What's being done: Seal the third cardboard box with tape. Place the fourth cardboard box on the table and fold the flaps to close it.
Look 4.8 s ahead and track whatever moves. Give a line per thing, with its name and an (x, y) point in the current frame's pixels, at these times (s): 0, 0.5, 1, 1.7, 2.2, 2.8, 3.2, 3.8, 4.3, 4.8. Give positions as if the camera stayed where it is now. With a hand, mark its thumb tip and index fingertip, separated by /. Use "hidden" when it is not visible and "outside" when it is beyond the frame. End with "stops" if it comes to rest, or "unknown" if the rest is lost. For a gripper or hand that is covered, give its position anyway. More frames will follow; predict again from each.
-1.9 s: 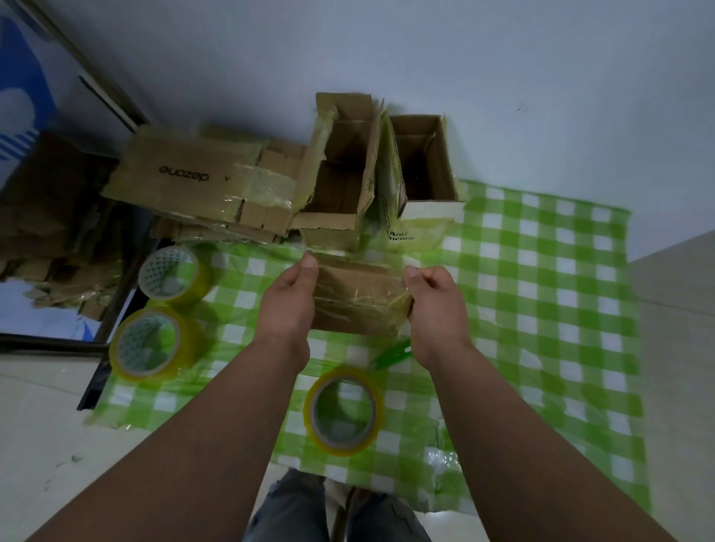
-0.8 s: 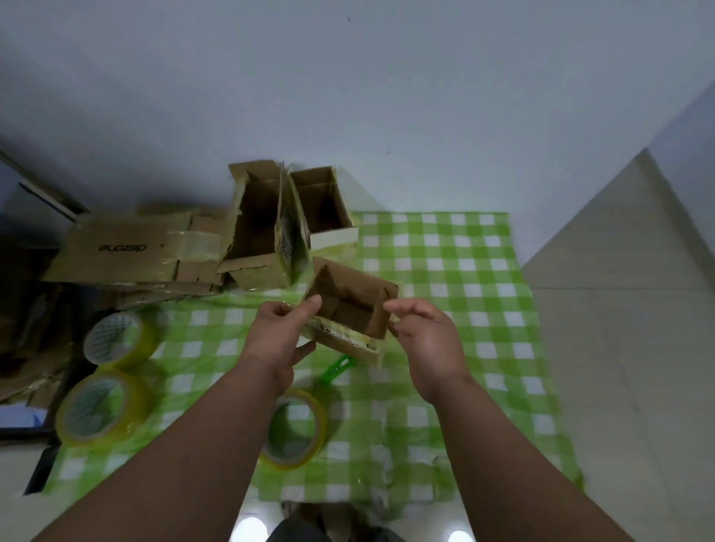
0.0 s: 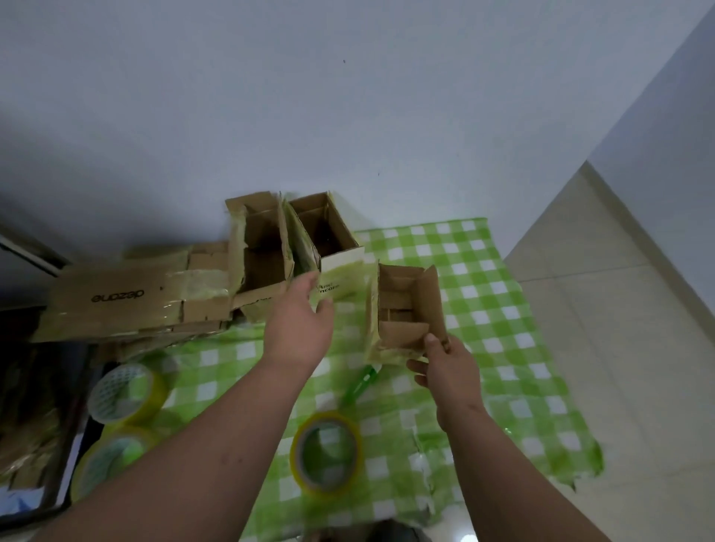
small brown cardboard box: (407, 312) (400, 271) (361, 244) (370, 242) stops
long cardboard box with shipping label: (132, 296) (132, 296) (132, 296) (132, 296) (132, 296) (129, 285) (82, 273) (124, 299) (208, 394) (213, 377)
left hand: (327, 293)/(315, 266) (323, 270)/(329, 251) (297, 261)/(301, 250) (239, 275)/(234, 259) (140, 321)/(130, 291) (95, 336)/(78, 294) (28, 265)/outside (4, 293)/(2, 270) (72, 420)/(88, 396) (110, 384)/(127, 367)
right hand: (431, 335)/(422, 337) (427, 288)/(420, 284) (377, 258)/(374, 253) (315, 265)/(308, 239) (179, 322)/(171, 301) (168, 302)/(157, 291) (145, 240)/(142, 237) (182, 252)/(171, 259) (271, 306)/(289, 312) (250, 341)/(287, 347)

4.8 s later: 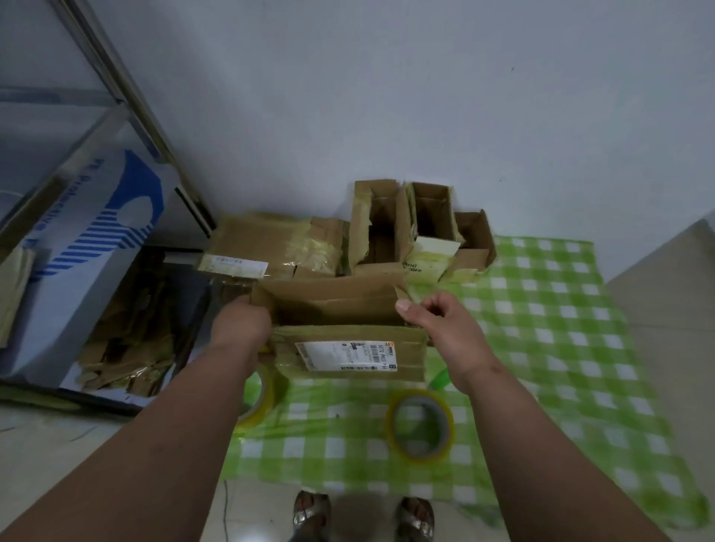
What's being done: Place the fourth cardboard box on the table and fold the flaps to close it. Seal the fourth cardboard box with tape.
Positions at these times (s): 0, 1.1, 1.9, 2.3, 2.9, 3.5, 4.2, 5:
long cardboard box with shipping label: (341, 330) (381, 347) (375, 337) (376, 345) (374, 353) (370, 359) (373, 370) (371, 371)
yellow packing tape roll: (420, 426) (420, 426) (420, 426) (420, 426) (420, 426) (420, 426) (410, 418) (383, 349)
left hand: (261, 315)/(272, 305) (358, 341)/(329, 319) (319, 321)/(313, 279) (318, 322)/(329, 309) (339, 351)/(318, 318) (330, 367)/(319, 329) (327, 367)/(320, 331) (327, 355)/(329, 350)
right hand: (394, 301)/(419, 315) (446, 320)/(429, 323) (423, 325)/(445, 282) (423, 329)/(429, 322) (428, 338)/(429, 322) (428, 349)/(425, 330) (381, 455)/(411, 451) (369, 390)/(377, 393)

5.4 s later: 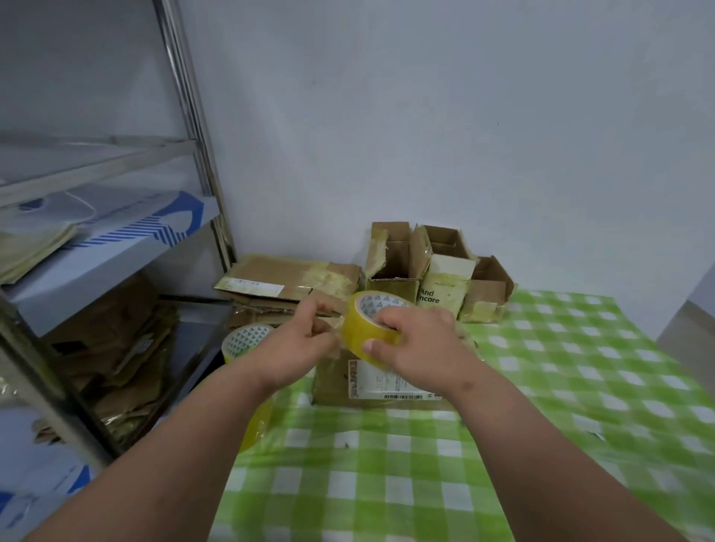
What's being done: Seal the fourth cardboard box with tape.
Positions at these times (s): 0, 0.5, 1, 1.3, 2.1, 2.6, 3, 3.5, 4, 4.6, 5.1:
yellow packing tape roll: (378, 325) (371, 325) (370, 324) (376, 318) (411, 317) (441, 311) (473, 314) (475, 315) (537, 335) (520, 351) (509, 365)
left hand: (343, 338)/(344, 314) (336, 322)/(333, 337) (320, 314)/(319, 329) (316, 317)/(314, 333) (290, 332)/(291, 336) (296, 328)/(297, 341) (300, 327)/(302, 340) (302, 330)/(302, 342) (310, 335)/(320, 335) (306, 333)/(312, 332) (317, 341)/(309, 335)
right hand: (363, 334)/(379, 341) (354, 336)/(374, 341) (366, 319)/(379, 319) (365, 309)/(383, 313) (405, 290)/(420, 300) (443, 284)/(458, 294) (445, 286)/(468, 296) (471, 299)/(492, 308) (502, 292)/(520, 307) (490, 307)/(510, 323) (474, 321)/(481, 324)

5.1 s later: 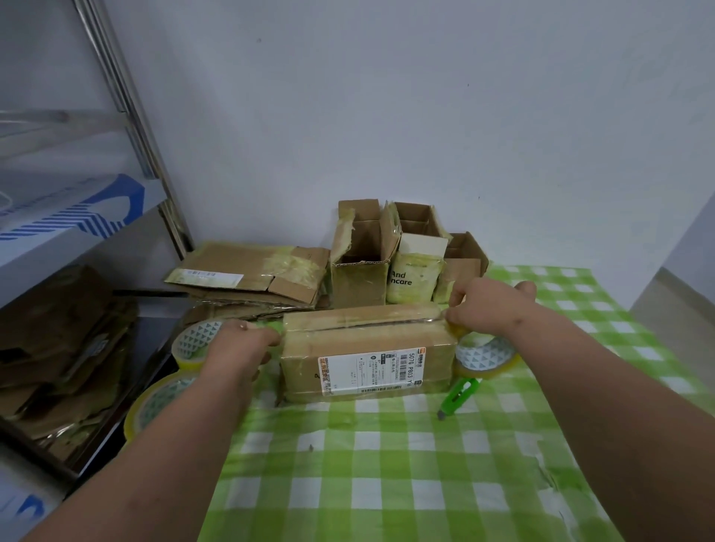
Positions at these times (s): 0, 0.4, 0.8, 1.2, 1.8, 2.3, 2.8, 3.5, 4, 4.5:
long cardboard box with shipping label: (368, 353) (363, 353) (344, 344) (335, 408) (349, 422) (341, 411) (351, 387) (347, 369) (350, 375) (350, 381)
yellow packing tape roll: (485, 346) (477, 351) (471, 350) (496, 451) (469, 519) (462, 527) (400, 539) (354, 509) outside outside
left hand: (277, 335)/(267, 329) (276, 329)/(290, 328) (271, 328)/(273, 315) (250, 359)/(260, 340) (374, 394)/(339, 350) (415, 480)/(386, 367) (352, 437)/(376, 385) (316, 406)/(361, 375) (313, 403)/(363, 374) (350, 432)/(343, 379)
right hand: (447, 303)/(455, 306) (456, 310)/(441, 315) (442, 319)/(432, 317) (436, 392)/(435, 394) (428, 427)/(444, 442) (445, 436)/(434, 442) (393, 496)/(395, 444) (359, 535)/(351, 508) outside/(349, 539) outside

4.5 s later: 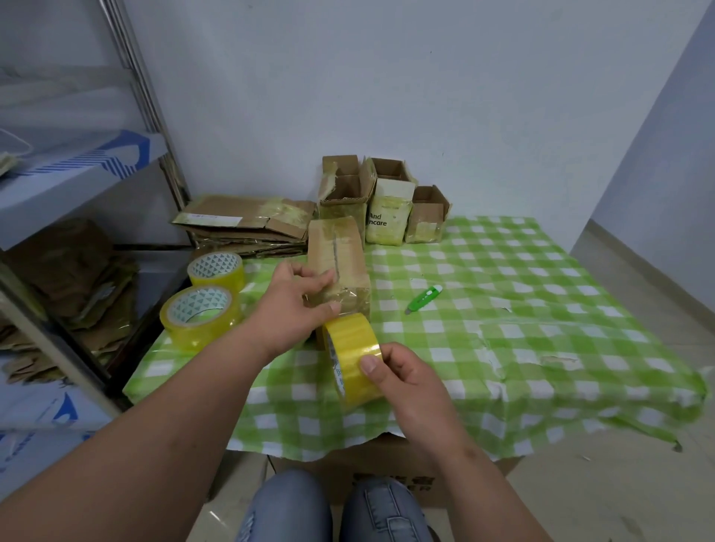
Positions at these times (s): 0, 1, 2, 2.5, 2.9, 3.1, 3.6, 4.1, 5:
long cardboard box with shipping label: (338, 272) (373, 269) stops
green utility knife: (423, 298) (423, 298) (390, 298) (370, 298) (362, 301) (381, 300) (417, 319) (385, 304) (401, 310)
left hand: (339, 305)/(333, 274) (350, 314)/(346, 314) (351, 325)/(350, 315) (351, 322)/(347, 312) (349, 321)/(343, 314) (347, 320)/(343, 316) (346, 323)/(341, 315) (348, 321)/(342, 312) (346, 327)/(348, 312)
right hand: (361, 358)/(355, 367) (436, 317)/(416, 281) (389, 299)/(382, 295) (373, 297)/(367, 294) (367, 294)/(361, 293) (386, 289)/(381, 293) (418, 319)/(414, 317) (392, 305)/(388, 308) (405, 308)/(397, 293)

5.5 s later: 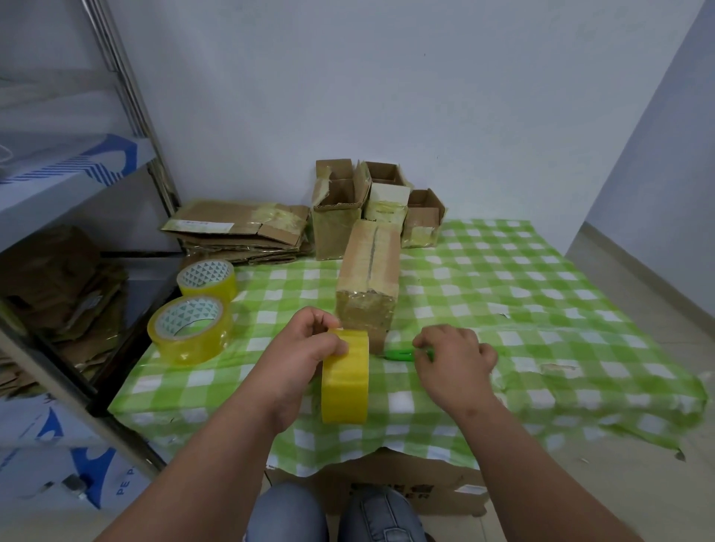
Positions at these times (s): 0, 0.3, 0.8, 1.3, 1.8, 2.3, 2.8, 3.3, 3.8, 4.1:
yellow packing tape roll: (345, 375) (332, 373) (340, 357) (358, 340) (370, 348) (383, 375) (402, 314) (442, 298) (461, 312) (457, 317)
left hand: (342, 347)/(341, 328) (335, 335)/(334, 323) (308, 315)/(313, 325) (298, 308)/(303, 314) (321, 322)/(317, 298) (319, 315)/(325, 312) (320, 248)/(324, 245) (311, 243)/(312, 236) (306, 262)/(306, 257) (302, 277)/(300, 274)
right hand: (422, 349)/(413, 343) (345, 354)/(357, 381) (316, 380)/(337, 378) (336, 354)/(355, 359) (356, 335)/(365, 337) (365, 344)/(376, 361) (430, 314)/(421, 316) (448, 265)/(454, 288) (442, 275)/(444, 291) (430, 280)/(452, 298)

